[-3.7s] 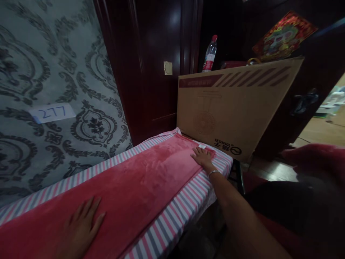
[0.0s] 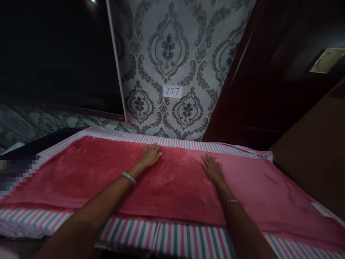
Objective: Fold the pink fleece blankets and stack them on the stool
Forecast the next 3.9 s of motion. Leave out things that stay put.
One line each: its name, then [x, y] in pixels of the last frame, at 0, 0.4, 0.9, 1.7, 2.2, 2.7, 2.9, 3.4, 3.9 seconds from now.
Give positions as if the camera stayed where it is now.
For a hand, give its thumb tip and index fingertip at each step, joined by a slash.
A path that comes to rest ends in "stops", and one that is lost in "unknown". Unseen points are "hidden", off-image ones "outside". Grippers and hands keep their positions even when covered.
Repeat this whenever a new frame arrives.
left hand: [159, 153]/[159, 146] [149, 150]/[148, 146] [148, 149]/[148, 145] [150, 147]/[149, 144] [151, 146]/[149, 143] [165, 154]/[165, 150] [174, 164]/[174, 157] [117, 149]/[117, 143] [94, 144]/[89, 141]
right hand: [202, 162]/[202, 157] [201, 161]/[201, 156] [149, 155]/[150, 148] [193, 165]/[194, 156] [256, 190]/[258, 182] [175, 161]/[175, 153] [171, 166]/[170, 158] stops

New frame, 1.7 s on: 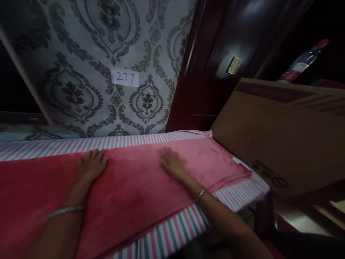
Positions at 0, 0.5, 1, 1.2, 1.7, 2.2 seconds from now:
left hand: [106, 155]/[104, 151] [107, 153]/[104, 150] [130, 160]/[129, 154] [144, 167]/[141, 159] [40, 175]/[39, 165] outside
right hand: [162, 161]/[162, 151] [210, 165]/[210, 158] [144, 163]/[142, 154] [140, 170]/[137, 161] stops

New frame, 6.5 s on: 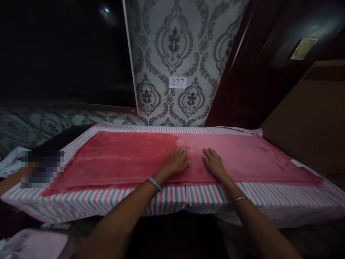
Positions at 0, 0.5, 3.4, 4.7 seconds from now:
left hand: [188, 161]/[186, 151] [180, 157]/[179, 149] [164, 151]/[166, 143] [113, 161]/[111, 154]
right hand: [204, 156]/[202, 150] [203, 159]/[203, 152] [260, 142]/[261, 141] unknown

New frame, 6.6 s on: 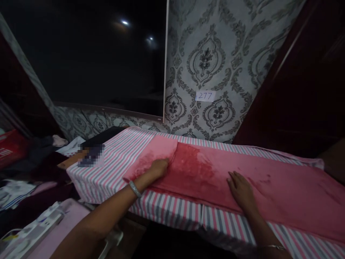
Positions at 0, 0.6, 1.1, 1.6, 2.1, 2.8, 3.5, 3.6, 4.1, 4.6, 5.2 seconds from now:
pink fleece blanket: [216, 176] [217, 177] [220, 177] [224, 178] [218, 177] [221, 179] [219, 175] [219, 177] [225, 178] [223, 179] [220, 174]
left hand: [165, 168]/[168, 165] [174, 170]/[177, 165] unknown
right hand: [229, 179]/[226, 173] [228, 178]/[227, 173] [228, 177]/[226, 172] [202, 161]/[200, 154] [182, 146]/[181, 138] [191, 149]/[190, 143] [189, 164]/[193, 152] [190, 170]/[194, 155] [203, 177]/[201, 169] [199, 191]/[197, 177] [196, 172]/[192, 163]

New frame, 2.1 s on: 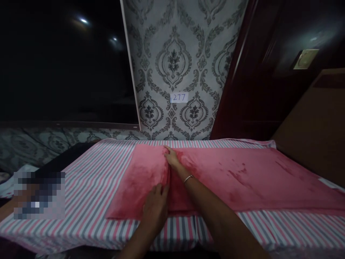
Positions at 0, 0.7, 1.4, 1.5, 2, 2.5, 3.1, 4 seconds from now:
left hand: [160, 203]/[167, 186] [175, 204]/[182, 188] [161, 186]/[167, 178] [150, 183]/[153, 172] [144, 193]/[146, 185] [136, 197]/[141, 194] [138, 215]/[138, 198] [130, 209]/[135, 205]
right hand: [165, 154]/[163, 145] [175, 156]/[173, 148] [175, 174]/[177, 158] [177, 180]/[178, 162] [191, 186]/[188, 177] [189, 205]/[185, 188] [183, 186]/[178, 174] [194, 205]/[185, 201]

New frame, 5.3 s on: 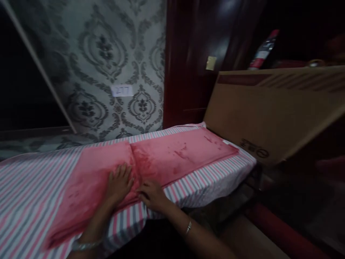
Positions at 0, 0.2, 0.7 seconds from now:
right hand: [138, 197]/[135, 195] [141, 182]/[137, 182] [133, 152]/[131, 147]

